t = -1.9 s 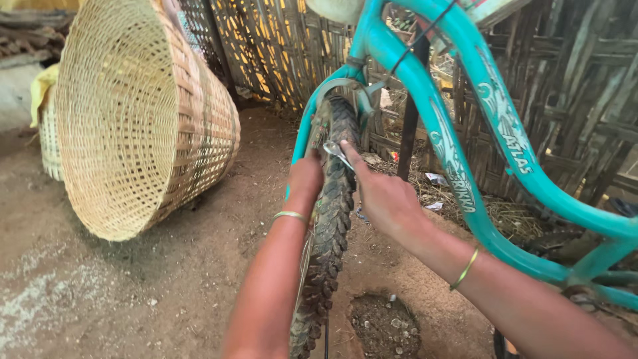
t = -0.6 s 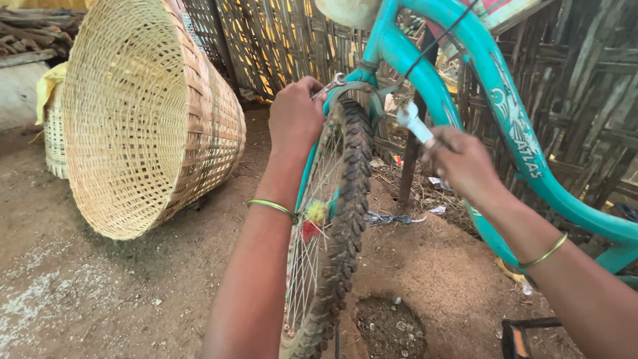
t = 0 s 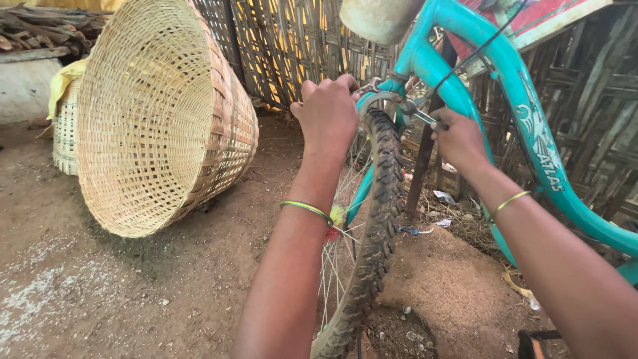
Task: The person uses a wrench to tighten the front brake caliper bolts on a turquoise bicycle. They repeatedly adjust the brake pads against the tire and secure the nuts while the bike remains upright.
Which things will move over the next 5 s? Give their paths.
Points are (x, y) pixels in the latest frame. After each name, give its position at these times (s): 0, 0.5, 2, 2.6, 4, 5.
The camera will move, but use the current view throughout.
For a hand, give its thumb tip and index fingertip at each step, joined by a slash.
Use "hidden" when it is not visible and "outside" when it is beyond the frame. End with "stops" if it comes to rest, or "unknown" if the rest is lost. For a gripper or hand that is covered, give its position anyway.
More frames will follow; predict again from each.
turquoise bicycle: (454, 92) (461, 92) (510, 62) (510, 62) (458, 82) (450, 79)
steel open-ended wrench: (427, 119) (421, 112) (488, 112) (499, 90) (403, 106) (423, 66)
steel open-ended wrench: (363, 90) (354, 93) (461, 153) (465, 139) (267, 208) (286, 207)
left hand: (356, 95)/(352, 91) (348, 97)/(345, 94) (498, 96)/(504, 96) (499, 83)/(498, 92) (285, 179)/(292, 162) (304, 176)/(310, 161)
right hand: (435, 126)/(433, 118) (427, 119)/(424, 121) (488, 114)/(504, 104) (494, 103)/(479, 107) (419, 106)/(416, 89) (414, 71)/(424, 78)

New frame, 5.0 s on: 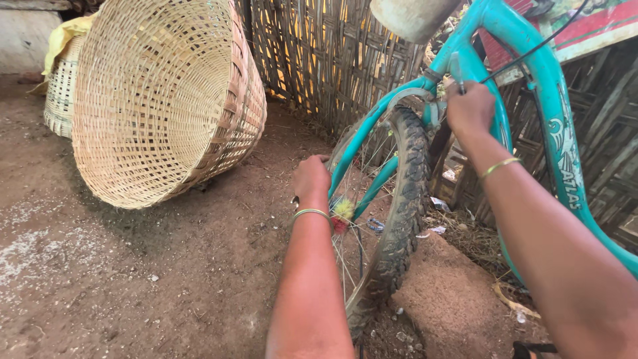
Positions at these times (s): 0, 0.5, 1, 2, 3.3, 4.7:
turquoise bicycle: (486, 95) (489, 97) (491, 98) (491, 100) (492, 108) (503, 110)
steel open-ended wrench: (458, 78) (439, 95) (433, 99) (450, 115) (450, 113) (555, 109)
steel open-ended wrench: (296, 199) (294, 200) (294, 199) hidden (358, 164) (396, 104)
left hand: (320, 170)/(327, 156) (315, 168)/(326, 158) (317, 167)/(326, 160) (423, 143)/(390, 143) (422, 138)/(403, 131) (414, 113)/(394, 124)
right hand: (448, 82)/(456, 90) (429, 101)/(436, 97) (434, 103)/(441, 86) (448, 113)/(457, 131) (447, 115)/(446, 112) (563, 84)/(549, 95)

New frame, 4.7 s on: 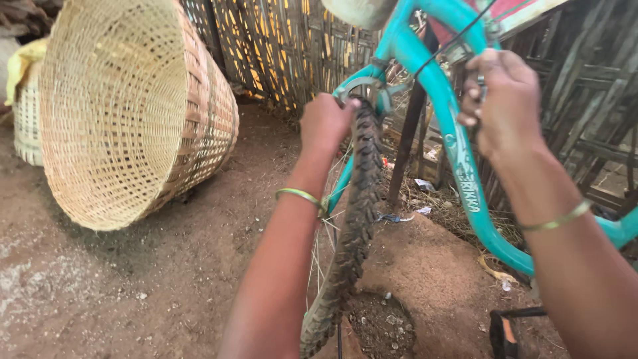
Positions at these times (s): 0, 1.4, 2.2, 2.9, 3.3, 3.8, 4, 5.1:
turquoise bicycle: (437, 88) (456, 99) (445, 104) (449, 97) (455, 108) stops
steel open-ended wrench: (483, 80) (455, 121) hidden hidden hidden hidden hidden hidden
steel open-ended wrench: (341, 97) (385, 80) (356, 90) (382, 138) (376, 201) (372, 227) (370, 233) (340, 121)
left hand: (359, 103)/(343, 117) (405, 100)/(392, 102) (364, 93)/(351, 100) (376, 152)/(361, 148) (376, 212)/(349, 174) (382, 241)/(345, 223) (370, 241)/(347, 225) (348, 122)/(332, 122)
right hand: (486, 53)/(476, 67) (453, 126)/(440, 128) (428, 150)/(425, 140) (462, 145)/(474, 122) (445, 156)/(463, 132) (435, 158)/(452, 144) (437, 151)/(458, 130) (442, 164)/(463, 146)

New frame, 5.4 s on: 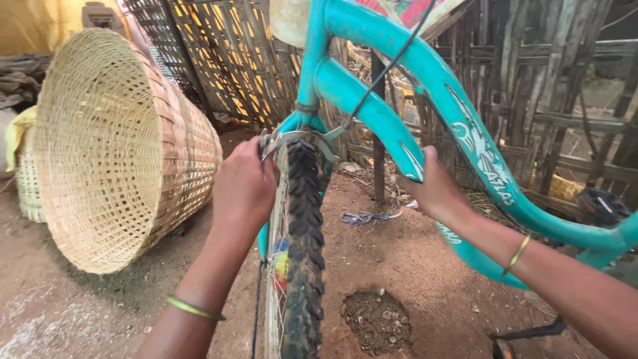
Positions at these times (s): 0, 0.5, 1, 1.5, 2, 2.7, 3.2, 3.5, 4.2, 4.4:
steel open-ended wrench: (266, 148) (268, 152) (281, 153) (281, 154) (279, 157) (280, 156) (280, 157) stops
left hand: (268, 154)/(265, 146) (268, 160)/(276, 132) (266, 167)/(277, 135) (279, 157)/(271, 146) (281, 158)/(274, 150) (272, 162)/(270, 149) (268, 166)/(270, 150) (270, 166)/(271, 149) (269, 164)/(270, 147) (280, 166)/(271, 148)
right hand: (394, 179)/(416, 159) (398, 183)/(420, 158) (378, 183)/(388, 177) (339, 180)/(337, 174) (344, 187)/(344, 174) (346, 180)/(351, 172) (336, 165)/(346, 178) (336, 165)/(344, 177) (331, 168)/(343, 177) (331, 169)/(340, 175)

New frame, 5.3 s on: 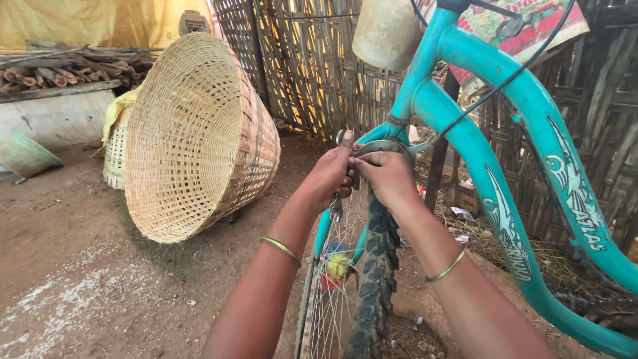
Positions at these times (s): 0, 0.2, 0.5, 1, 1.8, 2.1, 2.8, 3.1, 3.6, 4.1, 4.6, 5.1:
turquoise bicycle: (465, 135) (460, 137) (459, 135) (467, 145) (471, 146) stops
steel open-ended wrench: (353, 175) (350, 170) (393, 158) (431, 190) (429, 192) (430, 195) (433, 193) (432, 193) (445, 203) (454, 192) (441, 195) (429, 200)
steel open-ended wrench: (338, 179) (338, 178) (338, 181) (353, 158) (358, 160) stops
left hand: (347, 135)/(362, 154) (346, 136)/(360, 156) (346, 140)/(355, 159) (359, 154)/(351, 158) (360, 160)/(354, 155) stops
right hand: (352, 160)/(348, 162) (354, 159)/(350, 168) (411, 128)/(404, 134) (434, 193)/(432, 179) (428, 195)/(424, 184) (424, 192)/(426, 183) (429, 191)/(428, 181) (426, 192)/(424, 190) (451, 193)/(444, 189) (471, 198)/(484, 197) (457, 200)/(464, 200) (436, 207)/(436, 205)

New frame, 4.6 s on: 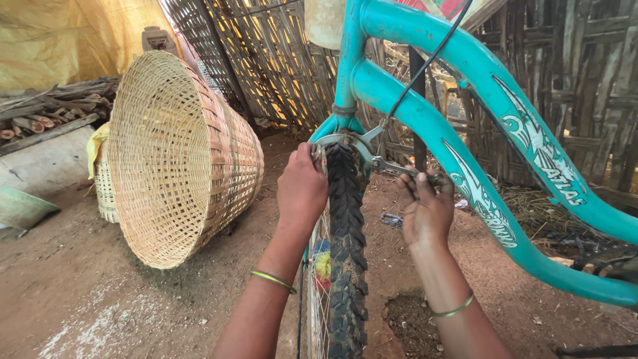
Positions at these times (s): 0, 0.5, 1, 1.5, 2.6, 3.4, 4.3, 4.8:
steel open-ended wrench: (407, 173) (398, 179) (378, 182) (415, 169) (404, 186) (400, 178) (395, 166) (392, 168)
right hand: (423, 175)/(431, 174) (405, 185)/(406, 183) (373, 187)/(372, 206) (410, 178)/(406, 172) (401, 193)/(400, 185) (394, 179)/(396, 176) (387, 169)/(393, 163) (383, 170)/(394, 171)

